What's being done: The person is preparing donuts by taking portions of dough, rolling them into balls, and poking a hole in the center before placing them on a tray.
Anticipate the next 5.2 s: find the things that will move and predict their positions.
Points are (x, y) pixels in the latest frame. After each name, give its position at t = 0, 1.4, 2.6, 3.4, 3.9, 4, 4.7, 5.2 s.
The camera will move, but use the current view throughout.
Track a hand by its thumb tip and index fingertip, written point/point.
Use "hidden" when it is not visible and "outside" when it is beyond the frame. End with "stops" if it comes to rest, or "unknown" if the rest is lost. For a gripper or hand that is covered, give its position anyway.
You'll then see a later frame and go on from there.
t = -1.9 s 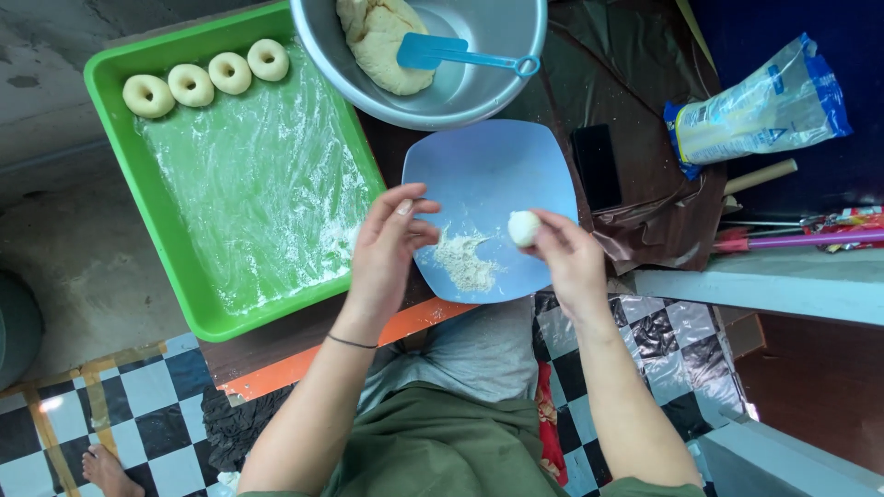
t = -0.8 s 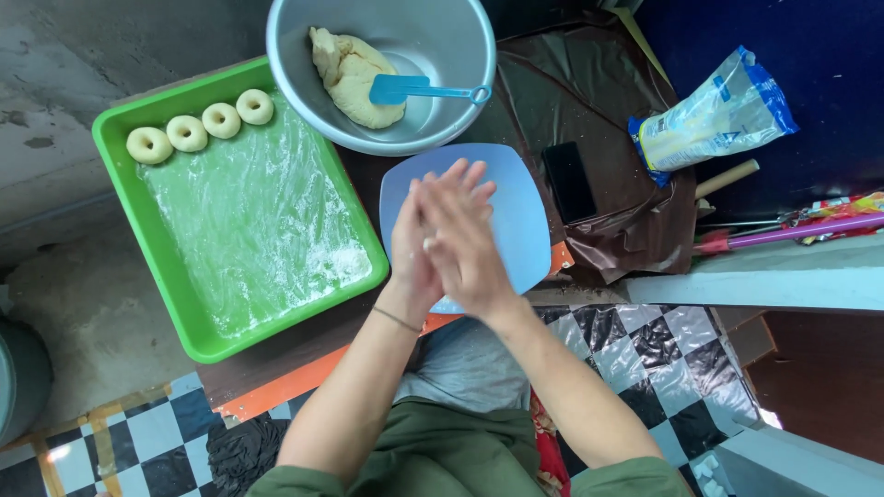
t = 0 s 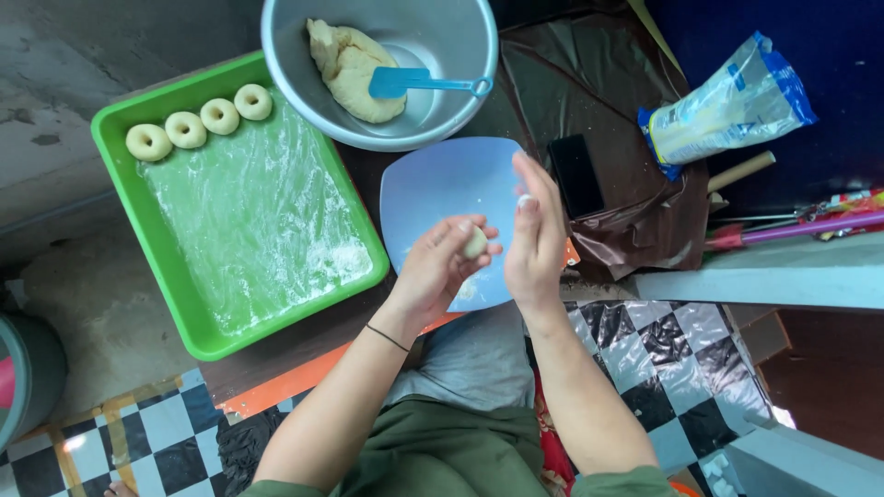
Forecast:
small dough ball: (474, 243) hidden hidden hidden (521, 234) (519, 233) (481, 211) (483, 206)
left hand: (466, 224)/(481, 215) (442, 241)/(482, 228) (456, 255)/(508, 236) (418, 211)/(474, 203) (451, 281)/(460, 255) (423, 307)/(430, 289) (416, 288)/(409, 283) (416, 284)/(404, 275)
right hand: (512, 203)/(505, 157) (435, 246)/(446, 179) (441, 260)/(452, 190) (439, 306)/(435, 251) (521, 246)/(520, 221) (521, 237)/(523, 212) (468, 243)/(476, 207) (474, 214)/(489, 223)

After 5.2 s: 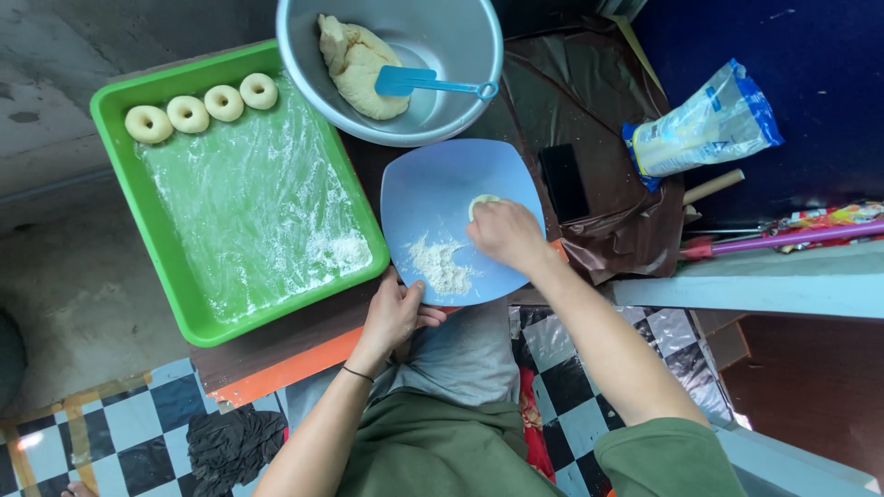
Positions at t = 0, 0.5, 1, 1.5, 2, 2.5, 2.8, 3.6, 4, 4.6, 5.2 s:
small dough ball: (483, 208) (484, 217) (488, 208) (490, 206) (492, 207) (482, 209) (485, 207) (500, 194) (475, 221) (476, 216) (477, 211)
right hand: (475, 216)/(488, 226) (477, 231)/(488, 238) (496, 206)/(488, 210) (492, 206)/(498, 196) (497, 210)/(496, 189) (487, 223)/(476, 202) (486, 221)/(489, 195) (501, 197)/(502, 185) (480, 215)/(481, 187) (475, 235)/(460, 215) (455, 218)/(483, 184)

